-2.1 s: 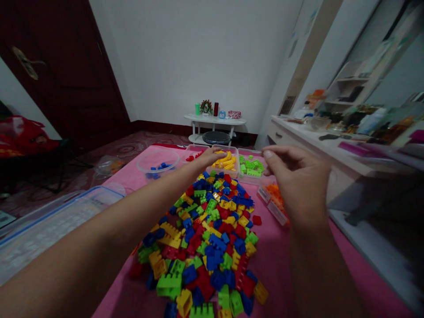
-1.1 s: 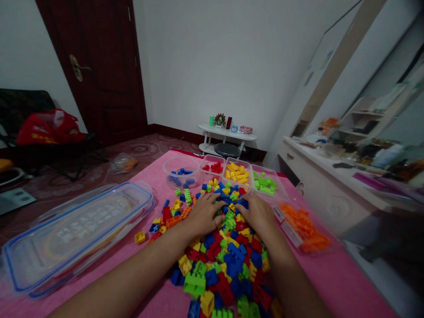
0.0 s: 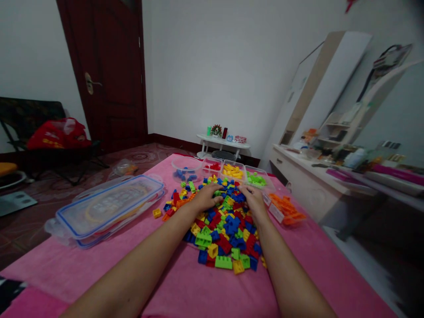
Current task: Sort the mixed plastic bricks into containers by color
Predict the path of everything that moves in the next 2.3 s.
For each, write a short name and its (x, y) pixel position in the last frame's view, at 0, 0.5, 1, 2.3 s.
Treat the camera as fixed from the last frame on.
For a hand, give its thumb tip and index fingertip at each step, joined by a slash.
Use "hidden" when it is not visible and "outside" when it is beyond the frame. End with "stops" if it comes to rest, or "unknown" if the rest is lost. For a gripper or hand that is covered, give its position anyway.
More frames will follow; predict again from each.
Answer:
left hand: (222, 199)/(224, 188) (220, 195)/(224, 191) (226, 180)/(231, 187) (204, 167)/(204, 157)
right hand: (239, 187)/(237, 189) (231, 195)/(233, 197) (221, 189)/(222, 183) (246, 182)/(247, 180)

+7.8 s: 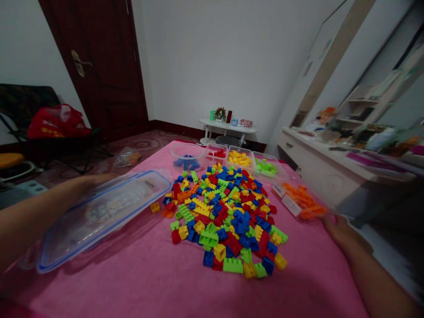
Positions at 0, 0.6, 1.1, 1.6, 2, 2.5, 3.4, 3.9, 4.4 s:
clear plastic lid with blue rim: hidden hidden (95, 230) (95, 230) (95, 230) (91, 208) (106, 206) (105, 199) (105, 199)

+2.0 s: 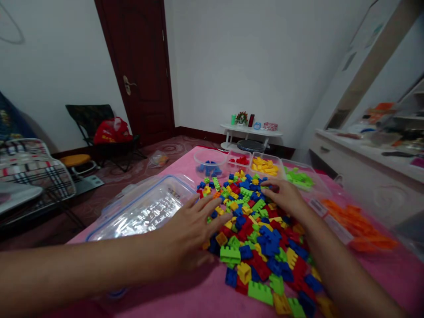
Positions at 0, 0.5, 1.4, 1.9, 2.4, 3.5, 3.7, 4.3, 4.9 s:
clear plastic lid with blue rim: (146, 212) (144, 195) (152, 194) (151, 190) stops
left hand: (212, 249)/(231, 214) (152, 208)/(169, 194) (184, 204)/(190, 186) (247, 189)/(249, 185) (242, 189)/(245, 182) (255, 169)/(265, 179) (252, 169)/(258, 176) (230, 161)/(229, 153) (240, 183)/(241, 182)
right hand: (262, 189)/(260, 186) (259, 192)/(256, 188) (273, 184)/(269, 182) (265, 192)/(261, 183) (261, 194)/(262, 192) (253, 181)/(252, 168) (262, 175)/(259, 171) (273, 177)/(269, 175) (270, 197)/(267, 192)

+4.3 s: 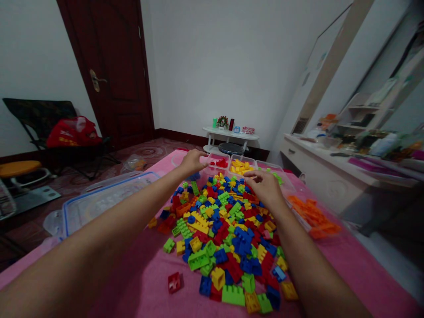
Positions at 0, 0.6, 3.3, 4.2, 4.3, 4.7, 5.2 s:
left hand: (208, 164)/(207, 156) (217, 186)/(219, 184) (222, 171)/(224, 168) (236, 196)/(240, 191) (234, 203)/(240, 197) (240, 207)/(244, 207) (237, 211)/(238, 206)
right hand: (247, 178)/(243, 176) (246, 197)/(243, 193) (255, 173)/(252, 170) (247, 203)/(246, 198) (247, 204)/(247, 200) (250, 208)/(247, 203) (249, 211)/(247, 210)

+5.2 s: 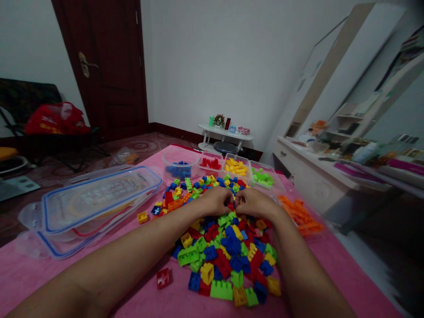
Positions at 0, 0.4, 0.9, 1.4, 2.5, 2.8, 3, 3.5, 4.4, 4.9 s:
handful of red bricks: (231, 205) (224, 190) (218, 178) hidden hidden hidden hidden hidden hidden hidden
left hand: (229, 209)/(231, 204) (230, 176)/(235, 184) (228, 170)/(228, 171) (218, 149)/(219, 149) (252, 181)/(257, 180) (214, 162)/(215, 163) (198, 158)/(197, 158) (210, 169)/(209, 170) (229, 187)/(230, 189) (219, 180)/(223, 178)
right hand: (241, 208)/(239, 208) (233, 184)/(233, 178) (235, 207)/(232, 202) (209, 204)/(206, 195) (147, 228)/(141, 221) (182, 199)/(183, 198) (195, 202)/(198, 203) (193, 226)/(191, 218) (232, 236)/(241, 206) (214, 184)/(218, 181)

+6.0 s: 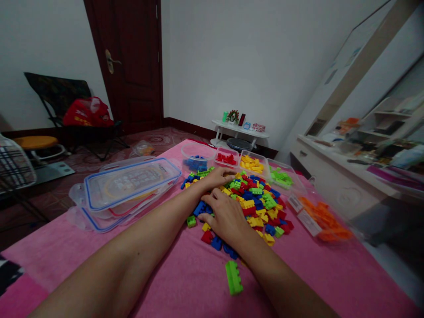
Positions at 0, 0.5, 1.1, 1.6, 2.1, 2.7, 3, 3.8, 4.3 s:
third handful of blue bricks: hidden (229, 188) hidden hidden (249, 179) (243, 181) (240, 182) hidden hidden
left hand: (235, 177)/(238, 173) (237, 180)/(240, 173) (247, 197)/(253, 196) (253, 177)/(258, 176) (255, 169)/(256, 177) (246, 191)/(245, 182) (249, 161)/(254, 176) (216, 151)/(217, 149) (246, 189)/(249, 183)
right hand: (201, 215)/(204, 201) (231, 191)/(224, 182) (264, 208)/(258, 197) (258, 200)/(258, 198) (258, 175)/(256, 174) (270, 169)/(269, 169) (251, 178)/(250, 167) (262, 176)/(258, 173) (250, 192)/(248, 184)

